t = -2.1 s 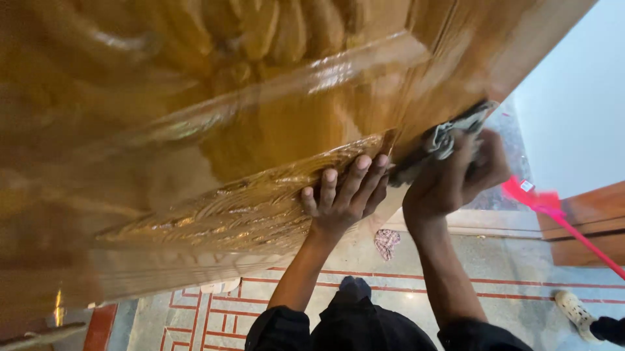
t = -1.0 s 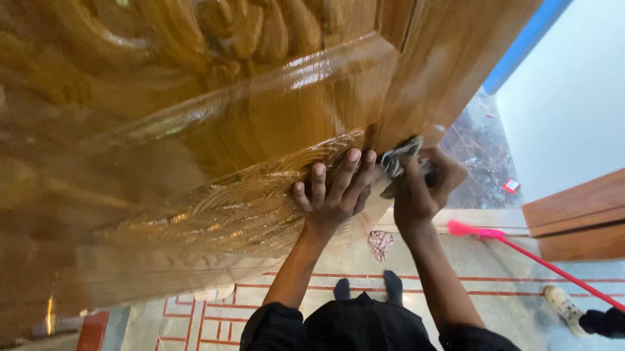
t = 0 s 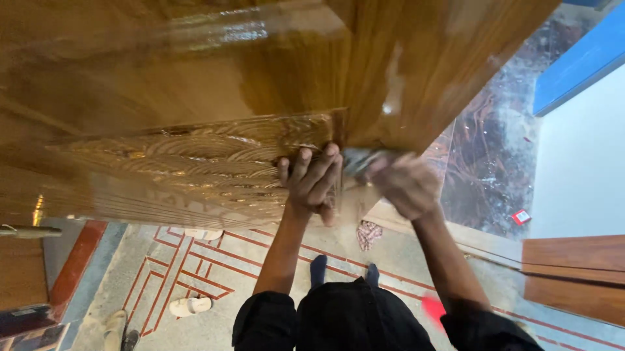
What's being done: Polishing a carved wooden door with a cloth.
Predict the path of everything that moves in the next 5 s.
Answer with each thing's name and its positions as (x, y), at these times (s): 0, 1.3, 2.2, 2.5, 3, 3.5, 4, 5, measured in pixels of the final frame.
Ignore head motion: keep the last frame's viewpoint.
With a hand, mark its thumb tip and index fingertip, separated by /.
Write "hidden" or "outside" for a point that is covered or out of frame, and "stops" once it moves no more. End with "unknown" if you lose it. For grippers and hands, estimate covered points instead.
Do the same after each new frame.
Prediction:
crumpled grey-white cloth: (363, 162) (350, 193) (371, 188) (367, 195) (364, 192) (468, 129) (425, 155) (382, 70)
left hand: (338, 183)/(342, 152) (335, 225)/(328, 194) (346, 203)/(341, 190) (351, 198)/(348, 184) (342, 191)/(356, 178) (401, 181)/(386, 147) (389, 160)/(392, 136) (327, 127)/(315, 97)
right hand: (376, 172)/(367, 166) (342, 202)/(354, 187) (386, 188)/(382, 190) (374, 198)/(369, 200) (371, 202)/(370, 197) (461, 137)/(484, 125) (420, 156)/(434, 142) (363, 111)/(363, 83)

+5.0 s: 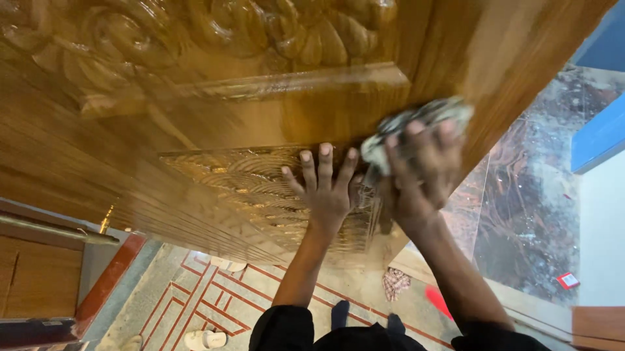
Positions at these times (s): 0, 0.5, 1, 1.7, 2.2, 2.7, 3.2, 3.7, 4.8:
crumpled grey-white cloth: (410, 132) (371, 172) (370, 204) (388, 184) (383, 227) (381, 194) (376, 221) (364, 212) (339, 199)
left hand: (361, 172)/(353, 148) (340, 179)/(335, 155) (359, 216)/(344, 188) (368, 233)/(358, 205) (375, 245)/(376, 233) (375, 218)/(371, 202) (361, 236)/(364, 224) (337, 208)/(324, 191) (305, 201)/(279, 178)
right hand: (394, 162)/(395, 141) (360, 193)/(369, 185) (371, 214)/(369, 205) (377, 200)/(382, 183) (382, 246)/(378, 232) (375, 214)/(391, 194) (368, 235)/(378, 218) (364, 210)/(370, 202) (335, 202)/(340, 201)

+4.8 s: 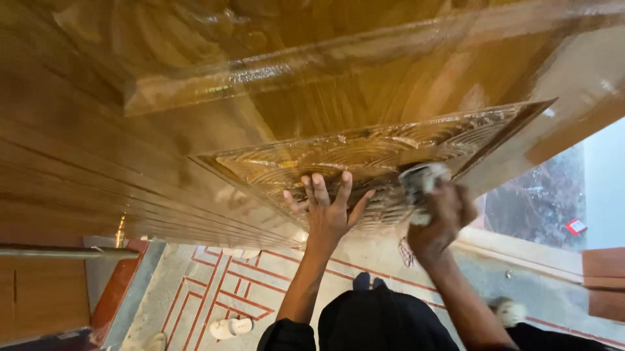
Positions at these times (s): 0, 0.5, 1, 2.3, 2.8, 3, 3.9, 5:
crumpled grey-white cloth: (422, 187) (417, 183) (434, 184) (308, 195) (304, 191) (437, 175) (338, 52) (547, 32)
left hand: (370, 192)/(348, 171) (365, 182)/(339, 169) (366, 182)/(337, 173) (306, 198)/(267, 188) (297, 196)/(279, 174) (278, 177)/(249, 158) (175, 140)/(142, 96) (269, 88)/(250, 43)
right hand: (413, 190)/(427, 190) (414, 189)/(417, 188) (438, 197)/(457, 198) (308, 194)/(321, 182) (312, 200)/(329, 183) (312, 177)/(329, 173) (320, 113)/(363, 49) (476, 36)/outside

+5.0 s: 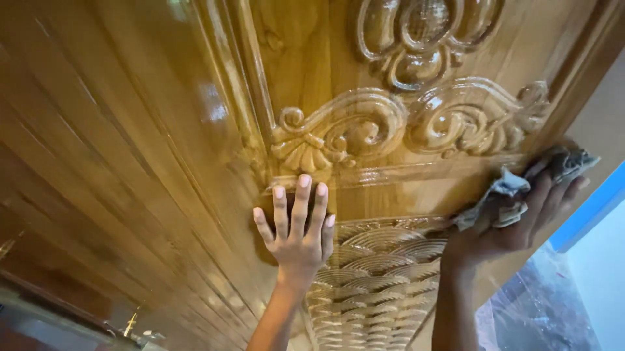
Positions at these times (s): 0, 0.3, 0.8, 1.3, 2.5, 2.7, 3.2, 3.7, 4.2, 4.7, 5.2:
crumpled grey-white cloth: (518, 190) (411, 195) (536, 130) (458, 175) (192, 216) (188, 248) (177, 256) (228, 207) (225, 336) (230, 275) (138, 306)
left hand: (330, 212)/(322, 183) (377, 209)/(360, 168) (451, 199)/(463, 162) (426, 196)/(434, 157) (232, 285)/(174, 221) (217, 300)/(176, 240) (165, 328)/(143, 255) (197, 318)/(160, 264) (182, 295)/(160, 267) (188, 288)/(149, 266) (164, 328)/(144, 306)
right hand: (473, 189)/(504, 172) (410, 210)/(423, 190) (511, 157)/(532, 124) (438, 186)/(454, 163) (180, 244)/(183, 219) (191, 261)/(182, 246) (182, 264)/(171, 243) (188, 271)/(170, 257) (233, 345)/(224, 338) (225, 280)/(227, 265) (130, 311)/(132, 299)

